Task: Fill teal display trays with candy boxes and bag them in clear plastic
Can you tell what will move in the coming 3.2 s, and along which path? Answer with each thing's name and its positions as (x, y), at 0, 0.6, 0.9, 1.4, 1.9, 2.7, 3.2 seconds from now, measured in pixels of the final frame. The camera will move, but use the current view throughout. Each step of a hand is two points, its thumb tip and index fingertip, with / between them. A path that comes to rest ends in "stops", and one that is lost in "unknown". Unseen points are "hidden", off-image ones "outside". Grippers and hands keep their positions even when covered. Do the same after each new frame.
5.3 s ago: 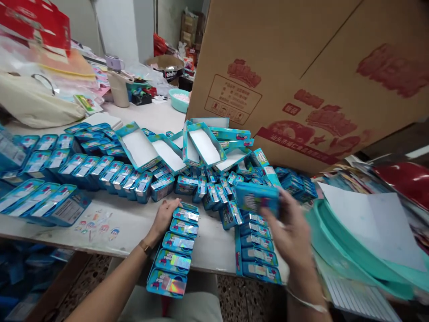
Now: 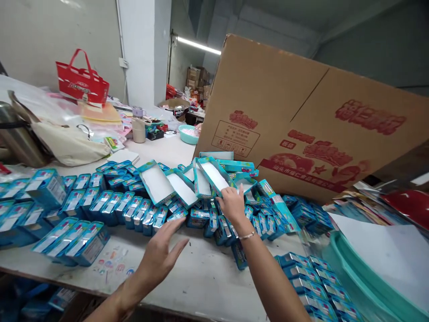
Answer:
teal display tray: (214, 176) (209, 292) (205, 291) (195, 283) (197, 280) (195, 287) (195, 287)
teal display tray: (201, 182) (186, 209) (125, 294) (129, 272) stops
left hand: (185, 239)/(186, 220) (181, 257)/(193, 255) outside outside/(162, 294) (188, 274)/(190, 241) (228, 241)/(216, 214) (224, 237)/(219, 215)
right hand: (218, 196)/(220, 196) outside outside/(208, 302) (210, 287)/(209, 263) (206, 283)/(210, 257) (236, 259)/(240, 250) (238, 247)/(243, 239)

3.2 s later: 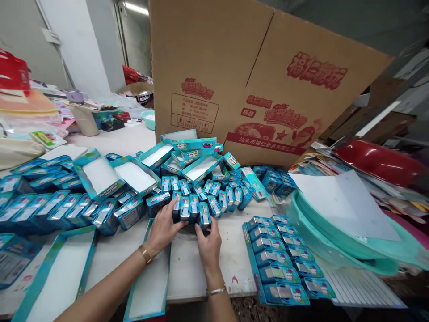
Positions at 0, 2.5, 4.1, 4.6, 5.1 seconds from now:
teal display tray: (150, 276) (150, 276) (182, 249) (186, 259) (186, 259)
bunch of four blue candy boxes: (190, 211) (148, 239) (182, 221) (187, 231) (186, 231)
pair of blue candy boxes: hidden (214, 207) (214, 207) (214, 210) (211, 229)
left hand: (185, 218)/(178, 197) (164, 203)/(164, 209) (168, 200)/(174, 211) (174, 201)/(182, 208) (179, 260)/(177, 229)
right hand: (199, 224)/(206, 215) (129, 273)/(173, 231) (215, 210)/(226, 197) (211, 215)/(221, 198) (237, 234)/(213, 214)

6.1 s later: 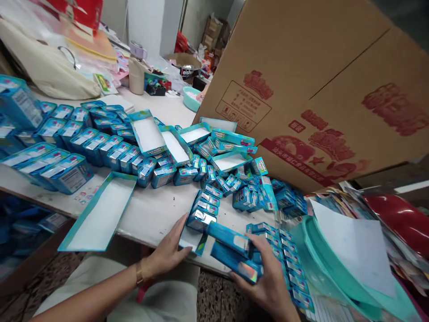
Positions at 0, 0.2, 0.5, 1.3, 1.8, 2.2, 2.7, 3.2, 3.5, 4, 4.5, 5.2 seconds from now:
teal display tray: (198, 228) (200, 232) (202, 226) (206, 219) (209, 216) (208, 217) (207, 225) (214, 227) (217, 228) (247, 250) (248, 249) (249, 241)
bunch of four blue candy boxes: (205, 207) (205, 207) (205, 207) (205, 207) (205, 207) (205, 207) (205, 207) (209, 203) (211, 204) (242, 224) (241, 226) (245, 228)
pair of blue candy boxes: (231, 251) (200, 245) (199, 237) (199, 232) (212, 232) (195, 232) (198, 234) (201, 235) (205, 239) (239, 262) (243, 263) (247, 263)
left hand: (188, 246)/(188, 216) (185, 246)/(184, 215) (191, 253)/(187, 218) (190, 245)/(192, 218) (193, 247)/(197, 220) (201, 251)/(196, 211) (190, 248)/(186, 214) (195, 193)/(198, 188) (208, 200)/(208, 191) (242, 222)/(234, 210) (233, 232)/(230, 221) (123, 216)/(115, 194)
right hand: (233, 267)/(245, 237) (203, 259)/(211, 230) (197, 253)/(204, 220) (190, 242)/(198, 208) (186, 229)/(192, 203) (190, 227)/(199, 205) (217, 216)/(226, 201) (220, 202)/(229, 192) (218, 199)/(221, 191) (244, 218)/(249, 207) (246, 218)/(249, 208) (266, 236)/(257, 224)

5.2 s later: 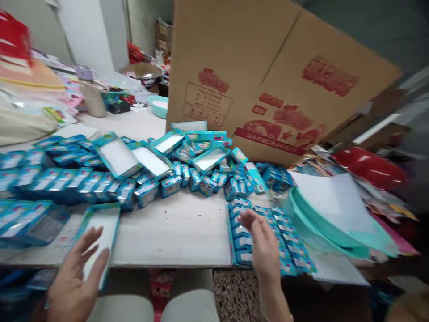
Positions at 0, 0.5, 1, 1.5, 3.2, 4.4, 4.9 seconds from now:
teal display tray: (99, 240) (89, 273) (138, 243) (138, 243) (138, 243) (138, 243) (187, 237)
bunch of four blue candy boxes: (106, 190) (106, 190) (106, 190) (112, 196) (95, 230) (181, 224) (185, 228)
left hand: (108, 249)/(96, 229) (81, 289)/(85, 269) (162, 244)/(153, 219) (130, 201)/(79, 197) (112, 243)/(59, 230) (182, 251)/(173, 210) (180, 271)/(167, 223)
right hand: (253, 221)/(245, 212) (119, 264)/(124, 233) (198, 230)/(201, 213) (143, 199)/(134, 194) (104, 198)/(89, 200) (195, 213)/(197, 202) (194, 195)/(187, 195)

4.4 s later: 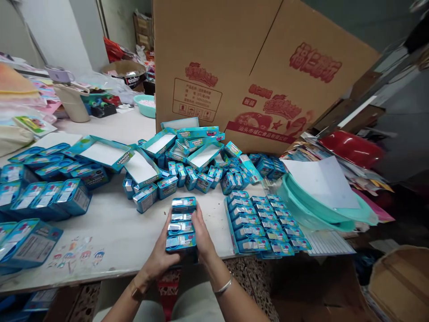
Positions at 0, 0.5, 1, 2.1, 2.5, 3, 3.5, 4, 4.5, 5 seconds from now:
teal display tray: (183, 253) (186, 237) (189, 241) (187, 238) stops
bunch of four blue candy boxes: (182, 224) (186, 228) (190, 242) stops
blue candy box: (145, 198) (145, 198) (145, 198) (132, 218) (160, 202) (181, 196) (182, 192) (184, 193) stops
blue candy box: (167, 186) (167, 186) (167, 186) (168, 188) (193, 182) (200, 202) (189, 201) (185, 203) (187, 204) (187, 207)
left hand: (185, 251)/(171, 212) (185, 271)/(167, 225) (191, 271)/(169, 229) (128, 225)/(125, 214) (153, 208)/(149, 197) (177, 195)/(177, 186) (177, 196)/(178, 187) (173, 188)/(179, 184) (177, 188)/(181, 184) (179, 189)/(182, 187)
right hand: (194, 212)/(195, 201) (191, 194)/(184, 195) (178, 206)/(188, 220) (167, 192)/(167, 183) (194, 181)/(197, 165) (208, 195)/(209, 192) (186, 206)/(191, 200) (182, 209)/(187, 201) (186, 208)/(190, 201) (190, 203)/(191, 187)

